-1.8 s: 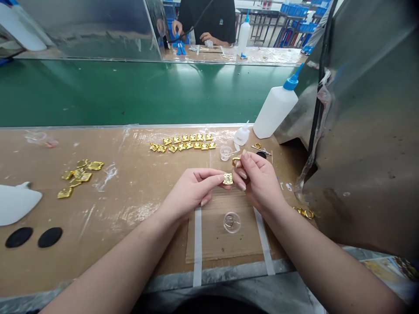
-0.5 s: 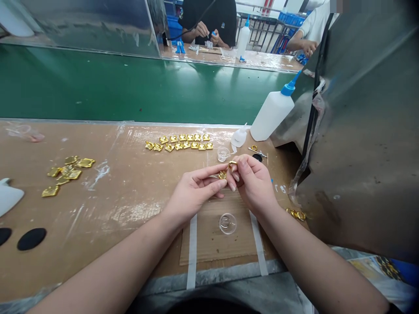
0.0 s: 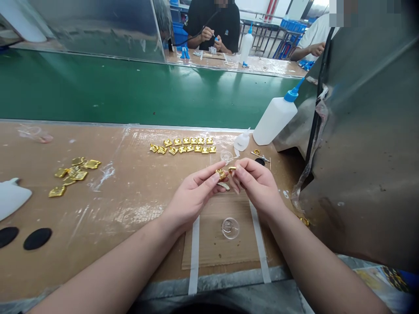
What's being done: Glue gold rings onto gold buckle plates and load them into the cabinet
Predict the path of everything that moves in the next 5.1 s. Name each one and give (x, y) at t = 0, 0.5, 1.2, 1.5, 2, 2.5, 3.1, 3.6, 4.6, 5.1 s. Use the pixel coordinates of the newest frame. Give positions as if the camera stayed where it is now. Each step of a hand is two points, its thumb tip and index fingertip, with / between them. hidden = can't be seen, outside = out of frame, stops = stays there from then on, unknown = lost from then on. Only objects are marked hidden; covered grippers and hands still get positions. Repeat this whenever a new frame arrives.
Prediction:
square gold buckle plate: (221, 174) (222, 180) (223, 181) (222, 180) (223, 176) (224, 173) (223, 174) (223, 177) (217, 184) (217, 186)
gold ring: (232, 169) (227, 178) (225, 181) (225, 181) (224, 181) (223, 178) (223, 178) (225, 180) (221, 185) (219, 186)
left hand: (223, 175)/(227, 162) (224, 179)/(231, 170) (225, 181)/(232, 172) (224, 181)/(230, 171) (224, 179)/(224, 169) (220, 185)/(226, 167) (216, 185)/(223, 163) (220, 189)/(226, 172) (220, 188)/(219, 185) (216, 190)/(216, 186)
right hand: (236, 168)/(236, 179) (231, 177)/(231, 187) (227, 179)/(232, 190) (225, 179)/(231, 189) (228, 182)/(226, 189) (227, 183)/(225, 187) (227, 182)/(227, 186) (227, 184)/(225, 185) (219, 197)/(222, 197) (220, 198)/(216, 199)

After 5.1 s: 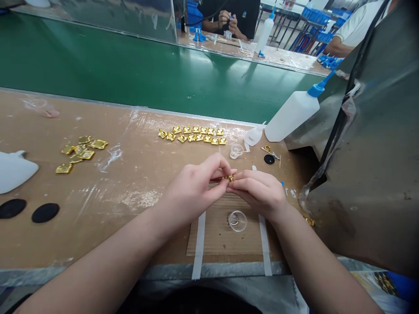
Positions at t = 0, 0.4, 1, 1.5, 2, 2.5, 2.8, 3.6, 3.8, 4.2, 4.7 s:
square gold buckle plate: (229, 178) (232, 179) (235, 178) (234, 184) (235, 184) (235, 186) (237, 185) (239, 185) stops
gold ring: (231, 179) (232, 180) (231, 178) (230, 185) (231, 185) (231, 188) (233, 186) (234, 186) (234, 187) (236, 189) (237, 191)
left hand: (227, 182)/(229, 179) (227, 182)/(225, 183) (235, 177)/(216, 171) (238, 186)/(219, 174) (238, 189)/(220, 176) (239, 195)/(216, 178) (242, 193)/(215, 179) (242, 192)/(215, 180) (242, 192)/(214, 180) (243, 194)/(212, 182) (244, 196)/(208, 183)
right hand: (230, 191)/(228, 191) (231, 191)/(229, 191) (230, 189)/(237, 168) (233, 193)/(233, 178) (238, 193)/(233, 181) (240, 194)/(232, 181) (242, 192)/(234, 180) (244, 191)/(236, 179) (244, 193)/(235, 181) (247, 194)/(236, 181) (245, 198)/(239, 180)

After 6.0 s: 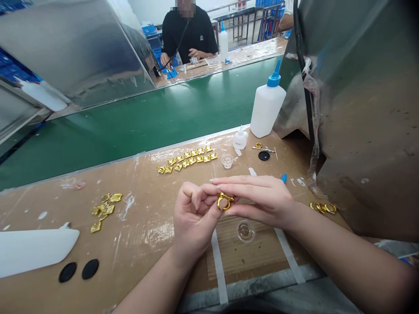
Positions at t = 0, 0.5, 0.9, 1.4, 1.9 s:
right hand: (229, 214)/(215, 191) (228, 202)/(210, 184) (230, 203)/(210, 185) (227, 200)/(211, 183) (231, 200)/(213, 186)

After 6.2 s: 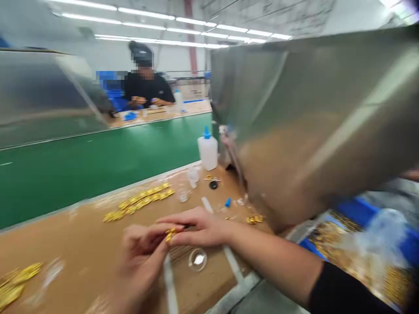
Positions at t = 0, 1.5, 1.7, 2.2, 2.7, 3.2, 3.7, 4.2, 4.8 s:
square gold buckle plate: (171, 232) (157, 245) (156, 245) (156, 245) (153, 243) (155, 243) (156, 243) (156, 245) (160, 246)
gold ring: (169, 237) (156, 251) (156, 251) (156, 252) (153, 251) (151, 250) (152, 248) (152, 251) (155, 254)
left hand: (156, 244)/(140, 247) (155, 253)/(129, 275) (155, 253)/(129, 277) (157, 251)/(128, 273) (156, 247)/(123, 271) (154, 244)/(137, 245) (156, 244)/(144, 235) (156, 252)/(146, 237) (162, 252)/(161, 258)
right hand: (148, 260)/(134, 234) (156, 264)/(132, 239) (156, 264)/(132, 239) (155, 280)/(133, 239) (154, 278)/(134, 237) (155, 262)/(140, 243) (156, 256)/(144, 243) (157, 260)/(144, 245) (160, 261)/(145, 251)

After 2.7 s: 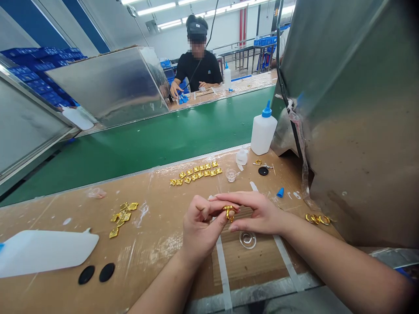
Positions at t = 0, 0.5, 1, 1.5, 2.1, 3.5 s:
square gold buckle plate: (228, 208) (230, 209) (232, 209) (232, 211) (234, 213) (232, 216)
left hand: (230, 212)/(208, 220) (231, 210)/(213, 204) (233, 210)/(219, 198) (234, 217)/(221, 201) (237, 219)/(232, 223) (238, 229)/(229, 240)
right hand: (230, 237)/(216, 198) (232, 225)/(220, 204) (232, 220)/(223, 205) (234, 224)/(223, 207) (235, 225)/(223, 212) (233, 228)/(222, 217)

